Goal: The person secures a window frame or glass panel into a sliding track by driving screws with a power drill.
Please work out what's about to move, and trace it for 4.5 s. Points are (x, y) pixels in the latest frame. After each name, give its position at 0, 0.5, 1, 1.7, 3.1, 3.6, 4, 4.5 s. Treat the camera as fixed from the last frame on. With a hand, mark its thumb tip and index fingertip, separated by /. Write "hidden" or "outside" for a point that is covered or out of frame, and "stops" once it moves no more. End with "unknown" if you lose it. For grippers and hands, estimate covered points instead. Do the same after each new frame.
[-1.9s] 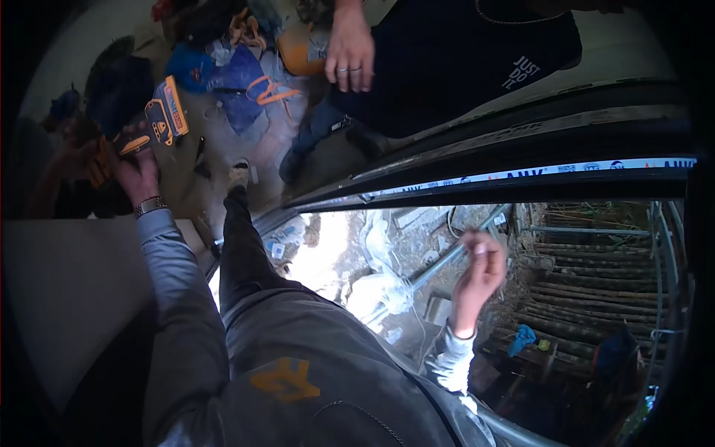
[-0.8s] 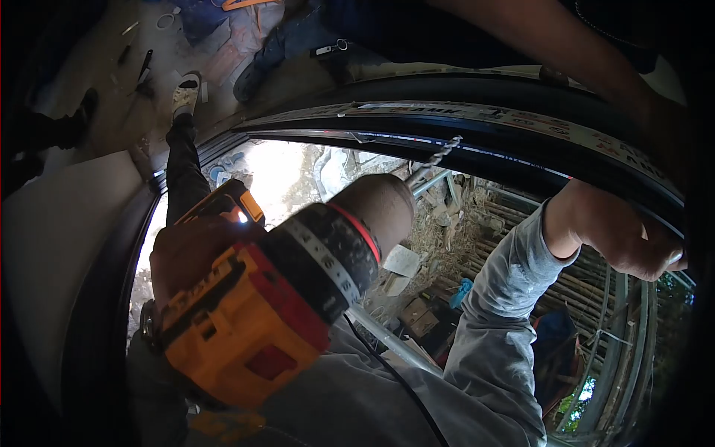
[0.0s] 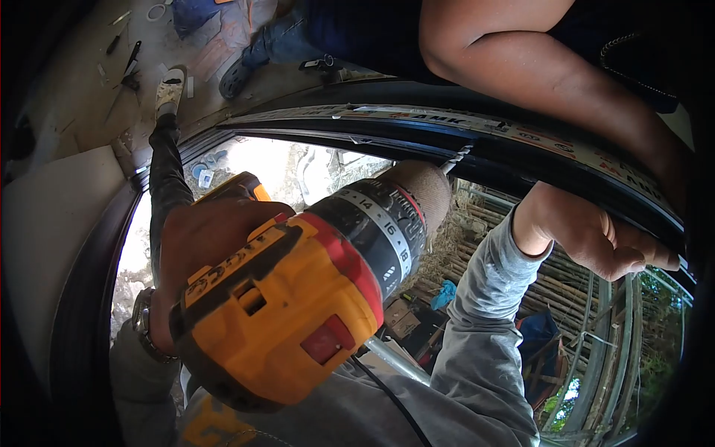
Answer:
orange and black cordless drill: (304, 274) (300, 258) (316, 260) (318, 251) (327, 277) (326, 277) (321, 272) (319, 270)
left hand: (282, 279)/(280, 218) (311, 303)/(301, 217) (317, 314)/(305, 242) (285, 264)/(307, 227) (317, 316)/(302, 251) (317, 314)/(305, 254) (325, 327)/(313, 249) (334, 347)/(327, 242)
right hand: (630, 228)/(664, 248) (637, 252)/(670, 246) (639, 249)/(660, 298) (619, 287)/(661, 258) (618, 276)/(657, 245) (613, 275)/(657, 243) (592, 155)/(650, 221) (594, 135)/(650, 170)

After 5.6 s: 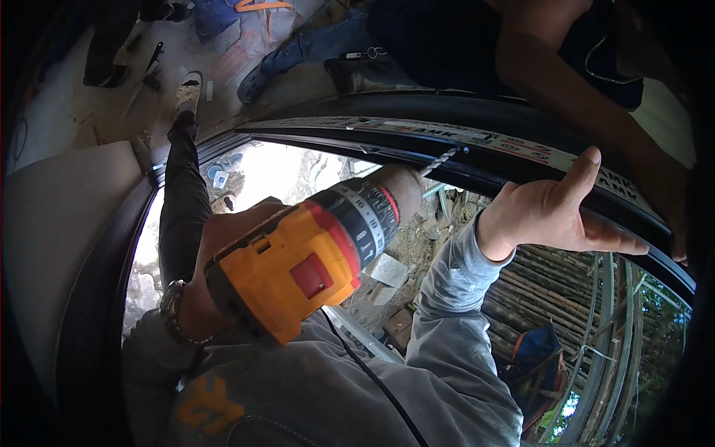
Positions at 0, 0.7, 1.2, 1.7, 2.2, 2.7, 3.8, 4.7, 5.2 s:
orange and black cordless drill: (311, 251) (318, 241) (321, 245) (320, 240) (312, 221) (306, 219) (315, 233) (235, 270) (249, 289)
left hand: (249, 234)/(301, 218) (249, 215)/(306, 212) (254, 188)/(330, 209) (255, 198)/(328, 215) (253, 198)/(309, 200) (260, 194)/(304, 192) (277, 219)/(302, 208) (274, 153)/(286, 134) (320, 129)/(326, 114)
right hand: (594, 153)/(644, 228) (590, 163)/(644, 227) (586, 161)/(641, 227) (591, 153)/(650, 226) (588, 151)/(646, 230) (591, 152)/(645, 228) (586, 151)/(652, 234) (592, 154)/(654, 219) (586, 123)/(635, 165)

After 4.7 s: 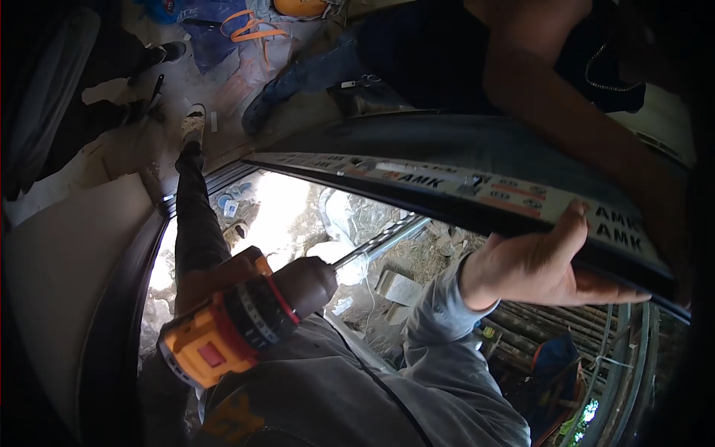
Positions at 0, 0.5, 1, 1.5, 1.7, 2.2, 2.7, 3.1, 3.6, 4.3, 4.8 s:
orange and black cordless drill: (240, 316) (253, 336) (270, 330) (289, 317) (295, 319) (295, 308) (296, 285) (303, 290) (302, 286) (308, 281) (302, 268)
left hand: (269, 204)/(279, 184) (314, 174)/(319, 157) (321, 247)/(320, 235) (558, 249)/(570, 210) (611, 287)/(629, 259) (582, 231)/(566, 180) (288, 224)/(343, 234) (257, 237)/(302, 250) (252, 237)/(304, 248) (246, 244)/(306, 248) (296, 326)/(303, 284)
right hand: (591, 205)/(659, 264) (585, 168)/(642, 205) (581, 203)/(645, 242) (571, 214)/(639, 268) (566, 212)/(639, 266) (574, 200)/(647, 262) (575, 188)/(646, 245) (573, 189)/(648, 256) (576, 191)/(649, 253) (590, 199)/(656, 252) (569, 189)/(644, 269)

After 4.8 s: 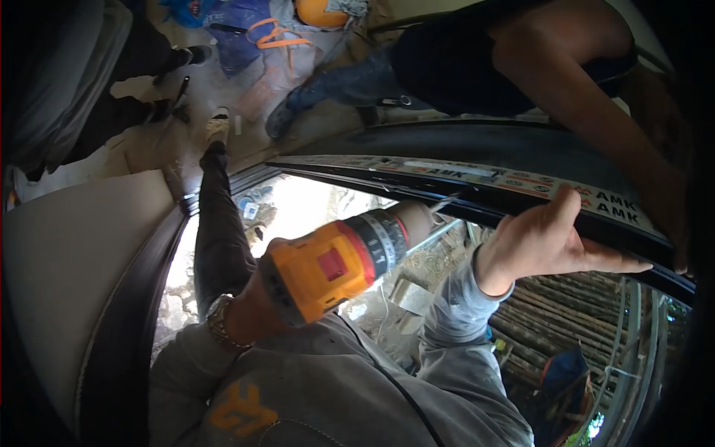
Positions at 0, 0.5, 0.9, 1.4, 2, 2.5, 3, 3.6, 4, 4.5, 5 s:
orange and black cordless drill: (341, 257) (342, 278) (325, 271) (331, 271) (348, 281) (327, 255) (323, 235) (335, 247) (355, 241) (329, 269) (326, 266)
left hand: (331, 313)/(341, 272) (274, 250)/(341, 257) (283, 251)/(334, 264) (287, 242)/(344, 255) (295, 245)/(354, 253) (278, 240)/(268, 223) (320, 283)/(333, 239) (335, 292)/(357, 262) (349, 288)/(378, 265) (278, 261)/(320, 256) (260, 254)/(266, 237)
right hand: (580, 181)/(647, 251) (581, 185)/(651, 248) (570, 184)/(647, 254) (567, 182)/(650, 240) (577, 179)/(650, 249) (573, 183)/(642, 254) (575, 177)/(648, 254) (571, 182)/(644, 248) (569, 180)/(645, 254) (566, 174)/(640, 251) (573, 182)/(643, 245)

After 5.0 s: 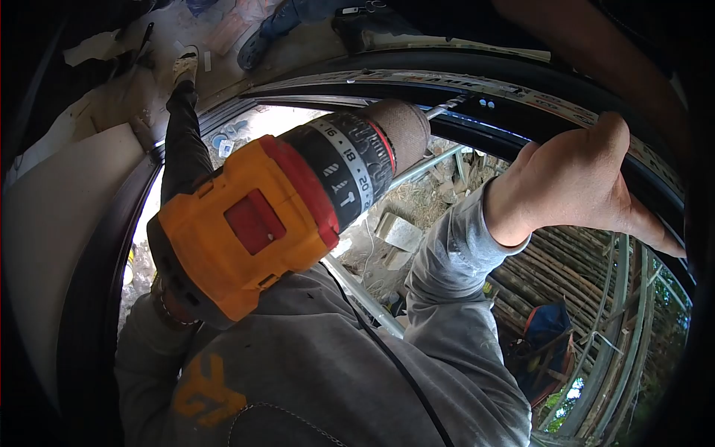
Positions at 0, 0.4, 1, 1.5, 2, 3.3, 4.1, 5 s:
orange and black cordless drill: (281, 205) (271, 171) (297, 183) (307, 159) (310, 153) (296, 194) (302, 195) (310, 173)
left hand: (206, 198)/(203, 177) (291, 239)/(295, 207) (280, 208)/(309, 214) (303, 208)/(284, 160) (310, 216)/(292, 163) (288, 252)/(304, 228) (282, 235)/(297, 202) (293, 240)/(314, 214)
right hand: (601, 121)/(676, 226) (604, 101)/(682, 224) (610, 99)/(685, 246) (659, 148)/(671, 232) (645, 132)/(669, 218) unknown

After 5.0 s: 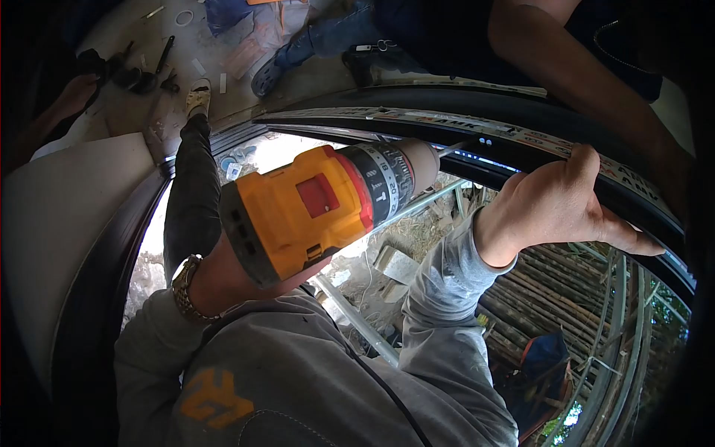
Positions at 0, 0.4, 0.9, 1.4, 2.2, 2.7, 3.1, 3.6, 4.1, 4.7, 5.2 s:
orange and black cordless drill: (326, 203) (330, 208) (333, 204) (314, 210) (326, 210) (329, 203) (334, 203) (335, 202) (344, 192) (303, 214) (322, 218)
left hand: (308, 261)/(329, 238) (312, 264)/(332, 248) (326, 263)/(337, 230) (302, 266)/(314, 231) (308, 249)/(333, 234) (314, 255)/(334, 245) (329, 256)/(345, 230) (331, 256)/(348, 245) (338, 245)/(349, 224) (310, 264)/(320, 232) (312, 267)/(333, 247)
right hand: (585, 140)/(655, 233) (590, 134)/(657, 234) (586, 137)/(655, 232) (590, 131)/(663, 251) (574, 136)/(651, 233) (575, 139)/(653, 237) (574, 135)/(655, 230) (575, 136)/(652, 236) (586, 128)/(658, 224) (582, 137)/(658, 243) (580, 142)/(648, 234)

